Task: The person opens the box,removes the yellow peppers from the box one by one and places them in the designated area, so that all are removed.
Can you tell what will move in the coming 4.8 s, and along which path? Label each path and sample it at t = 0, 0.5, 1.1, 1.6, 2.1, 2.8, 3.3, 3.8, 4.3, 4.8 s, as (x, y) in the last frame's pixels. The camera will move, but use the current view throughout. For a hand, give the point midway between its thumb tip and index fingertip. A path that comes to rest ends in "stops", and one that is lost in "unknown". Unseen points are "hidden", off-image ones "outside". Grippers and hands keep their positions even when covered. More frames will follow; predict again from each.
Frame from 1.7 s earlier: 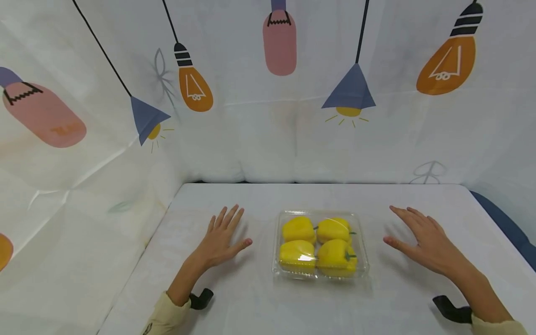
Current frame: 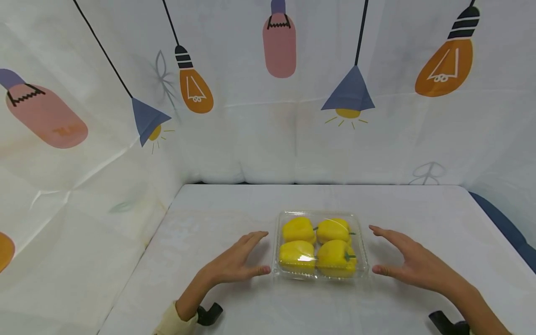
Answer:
left hand: (269, 254) (271, 262) (274, 263) stops
right hand: (373, 251) (370, 258) (369, 264) stops

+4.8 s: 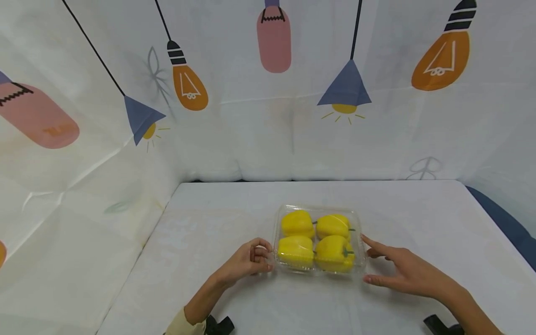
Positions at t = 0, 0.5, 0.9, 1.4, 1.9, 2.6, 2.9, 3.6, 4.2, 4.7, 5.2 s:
clear plastic clamshell box: (317, 240) (318, 241) (318, 241) (318, 241) (317, 241) (319, 240) (320, 238) (318, 232) stops
right hand: (367, 260) (369, 269) (373, 284) (373, 286) (372, 277) (379, 267) (382, 247) (375, 207) (368, 194) (359, 201) (359, 203)

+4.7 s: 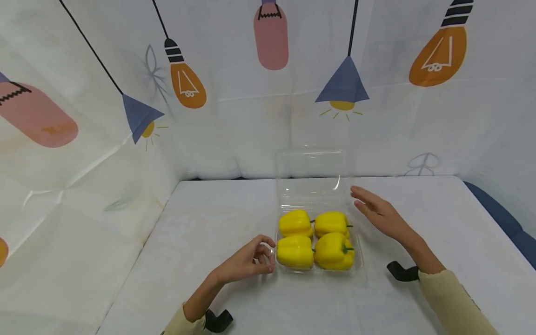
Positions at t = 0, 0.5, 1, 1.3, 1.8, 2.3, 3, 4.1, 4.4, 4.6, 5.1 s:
right hand: (357, 198) (357, 200) (355, 202) (354, 204) (357, 208) (356, 220) (350, 239) (340, 252) stops

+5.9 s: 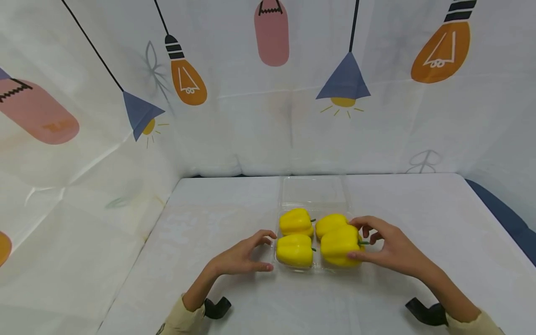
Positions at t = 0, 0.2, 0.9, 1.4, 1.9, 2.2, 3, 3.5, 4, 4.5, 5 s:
yellow bell pepper: (341, 246) (346, 243) (366, 230) (377, 226) (383, 224) (381, 224) (382, 225) (382, 224) (385, 225) (386, 225) (391, 224)
right hand: (353, 243) (359, 240) (383, 226) (395, 222) (400, 220) (398, 221) (399, 222) (397, 222) stops

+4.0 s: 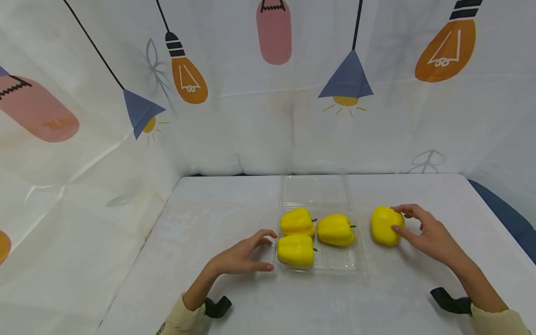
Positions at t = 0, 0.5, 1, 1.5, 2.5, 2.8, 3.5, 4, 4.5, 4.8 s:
right hand: (399, 221) (401, 220) (399, 218) (378, 225) (347, 239) (337, 244) (318, 253) (311, 253) (305, 254) (302, 252)

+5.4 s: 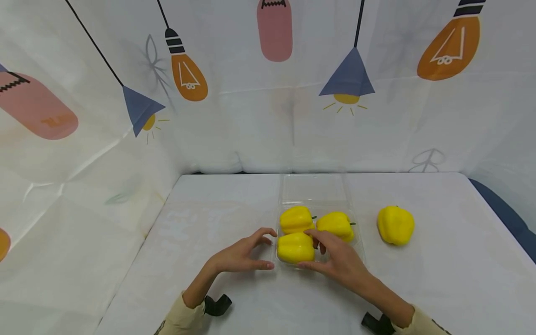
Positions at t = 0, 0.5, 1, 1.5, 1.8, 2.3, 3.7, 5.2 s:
yellow bell pepper: (296, 248) (299, 246) (305, 247) (318, 246) (329, 243) (352, 236) (415, 217) (442, 225)
right hand: (303, 252) (308, 250) (313, 250) (327, 251) (339, 248) (362, 240) (428, 217) (456, 227)

